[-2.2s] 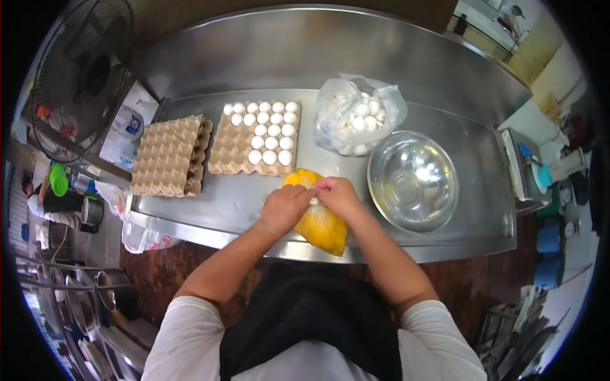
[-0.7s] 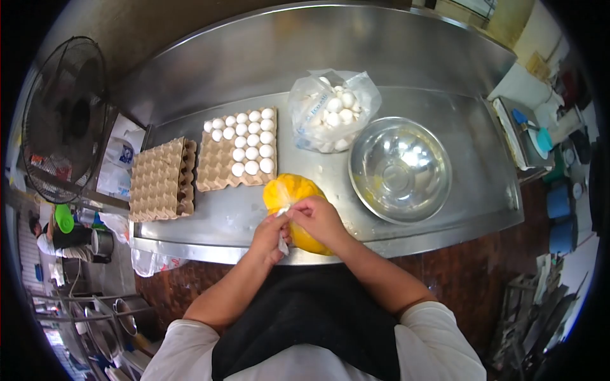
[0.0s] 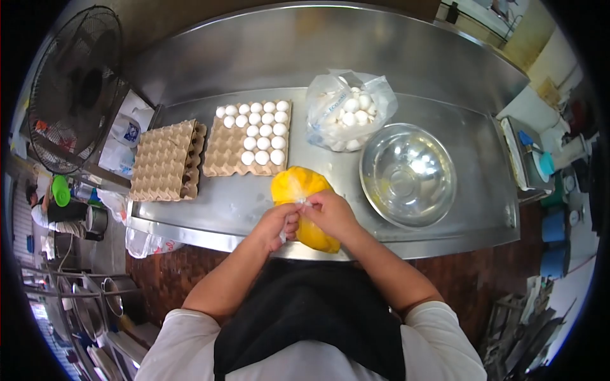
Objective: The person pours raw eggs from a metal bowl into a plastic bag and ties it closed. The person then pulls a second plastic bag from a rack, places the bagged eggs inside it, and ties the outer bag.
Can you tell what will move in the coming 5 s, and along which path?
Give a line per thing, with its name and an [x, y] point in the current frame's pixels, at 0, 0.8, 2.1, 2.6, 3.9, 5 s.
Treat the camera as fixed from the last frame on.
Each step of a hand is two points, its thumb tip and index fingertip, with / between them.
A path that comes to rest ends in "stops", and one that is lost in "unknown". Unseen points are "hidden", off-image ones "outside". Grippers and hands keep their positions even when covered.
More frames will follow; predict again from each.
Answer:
left hand: [300, 207]/[295, 213] [305, 212]/[306, 195] [292, 208]/[285, 198] [298, 202]/[302, 191] [300, 205]/[297, 206] [301, 210]/[300, 206]
right hand: [306, 210]/[310, 206] [309, 210]/[311, 214] [320, 218]/[324, 218] [316, 179]/[317, 186] [303, 206]/[303, 200] [301, 205]/[304, 209]

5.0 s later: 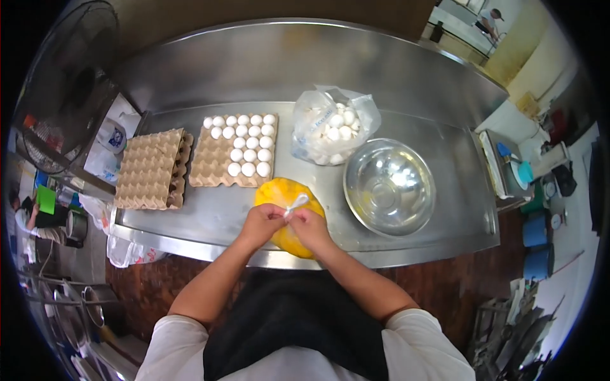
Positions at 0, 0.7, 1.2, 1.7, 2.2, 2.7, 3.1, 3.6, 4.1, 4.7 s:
left hand: [288, 221]/[287, 217] [286, 212]/[286, 209] [291, 216]/[299, 198] [292, 216]/[293, 204] [295, 214]/[294, 203] [303, 227]/[304, 217] [330, 277]/[340, 272] outside outside outside
right hand: [288, 216]/[290, 220] [290, 214]/[293, 218] [290, 214]/[292, 219] [319, 229]/[317, 230] [315, 230]/[314, 227] [325, 237]/[324, 234] [344, 288]/[344, 286] outside unknown

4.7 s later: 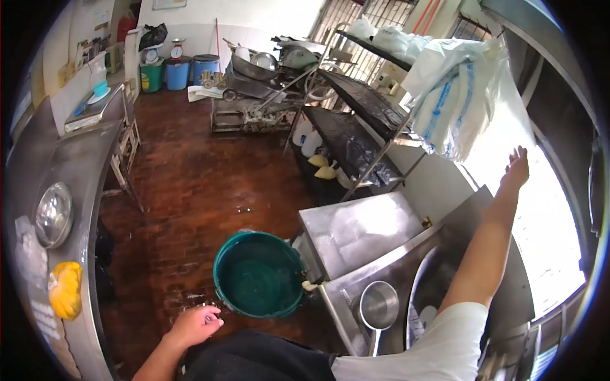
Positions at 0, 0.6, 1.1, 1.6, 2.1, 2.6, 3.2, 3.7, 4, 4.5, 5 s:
large clear plastic bag: [503, 110] [506, 99] [486, 107] [338, 235] [235, 252] [227, 289] [202, 282] [131, 325] [93, 327] hidden hidden
left hand: [221, 326]/[217, 315] [237, 322]/[233, 312] [227, 323]/[224, 312] [195, 260]/[218, 257] [163, 281]/[187, 267] [163, 318]/[191, 289] [197, 285]/[207, 279] [117, 297]/[118, 298] [88, 329]/[64, 307] unknown
right hand: [524, 150]/[521, 147] [541, 117]/[534, 116] [528, 153]/[516, 152] [353, 253]/[345, 253] [308, 213]/[307, 210] [288, 223]/[286, 224] [213, 241]/[220, 257] [138, 299]/[119, 262] [90, 294]/[87, 294] [60, 309]/[59, 308] [59, 296]/[56, 288]

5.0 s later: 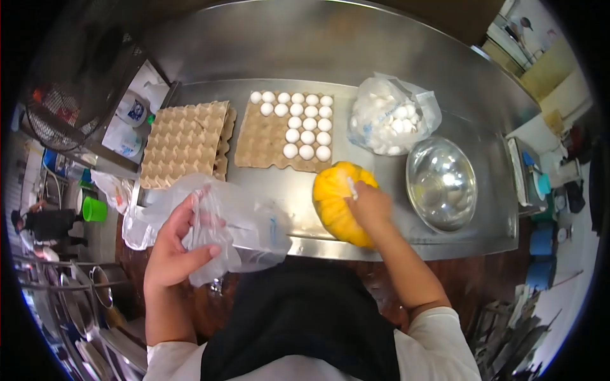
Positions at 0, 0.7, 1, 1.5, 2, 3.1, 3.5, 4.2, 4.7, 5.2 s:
plastic bag of yellow raw eggs: [345, 202] [401, 224] [392, 256] [295, 203] [300, 212] [265, 241] [264, 226] [283, 216] [268, 205] [264, 203]
large clear plastic bag: [227, 229] [242, 205] [313, 188] [279, 229] [272, 233] [262, 226] [250, 216] [286, 196] [281, 195] [281, 204]
left hand: [217, 254]/[202, 194] [289, 215]/[285, 145] [312, 287]/[362, 204] [233, 296]/[245, 241] [228, 275]/[244, 236] [263, 201]/[278, 169] [226, 244]/[228, 173] [287, 200]/[284, 183] [295, 230]/[276, 194] [282, 205]/[284, 189]
right hand: [347, 201]/[359, 193] [422, 207]/[413, 194] [422, 204]/[397, 196] [310, 181]/[306, 176] [297, 204]/[298, 203] [270, 229]/[267, 197] [290, 189]/[284, 182] [323, 219]/[353, 164] [292, 184]/[286, 176] [282, 259]/[283, 249]

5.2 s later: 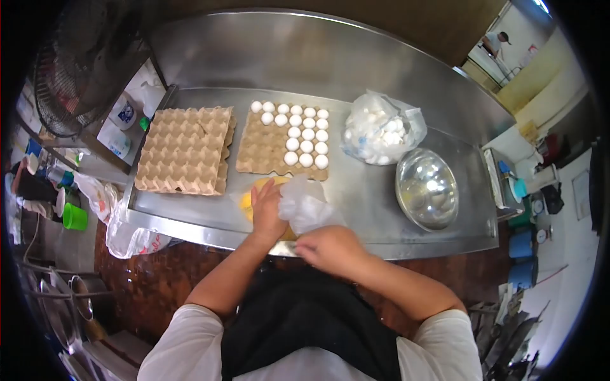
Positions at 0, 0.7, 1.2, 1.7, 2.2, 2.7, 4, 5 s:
plastic bag of yellow raw eggs: [273, 205] [280, 208] [280, 207] [277, 203] [273, 206] [278, 205] [294, 206] [295, 206]
large clear plastic bag: [294, 204] [286, 210] [288, 206] [284, 212] [283, 198] [286, 208] [299, 211] [295, 200]
left hand: [291, 207]/[292, 192] [297, 211]/[299, 200] [296, 226]/[306, 214] [305, 227]/[307, 211] [300, 209]/[303, 215] [300, 225]/[304, 215] [300, 204]/[292, 204] [292, 210]/[297, 202]
right hand: [300, 253]/[300, 244] [305, 205]/[288, 209] [312, 229]/[305, 217] [314, 209]/[305, 207] [313, 230]/[309, 223] [313, 208]/[301, 216] [308, 232]/[307, 235] [302, 201]/[301, 191]

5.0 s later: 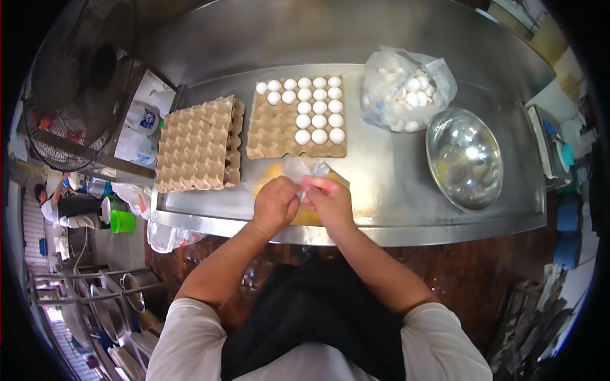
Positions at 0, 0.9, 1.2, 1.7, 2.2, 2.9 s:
left hand: [297, 199]/[300, 189] [292, 199]/[287, 204] [297, 207]/[295, 205] [300, 211]/[305, 189] [296, 209]/[305, 191] [297, 199]/[298, 195]
right hand: [306, 188]/[307, 175] [301, 198]/[300, 193] [302, 202]/[305, 201] [301, 199]/[303, 202] [295, 216]/[292, 224] [456, 193]/[427, 199]

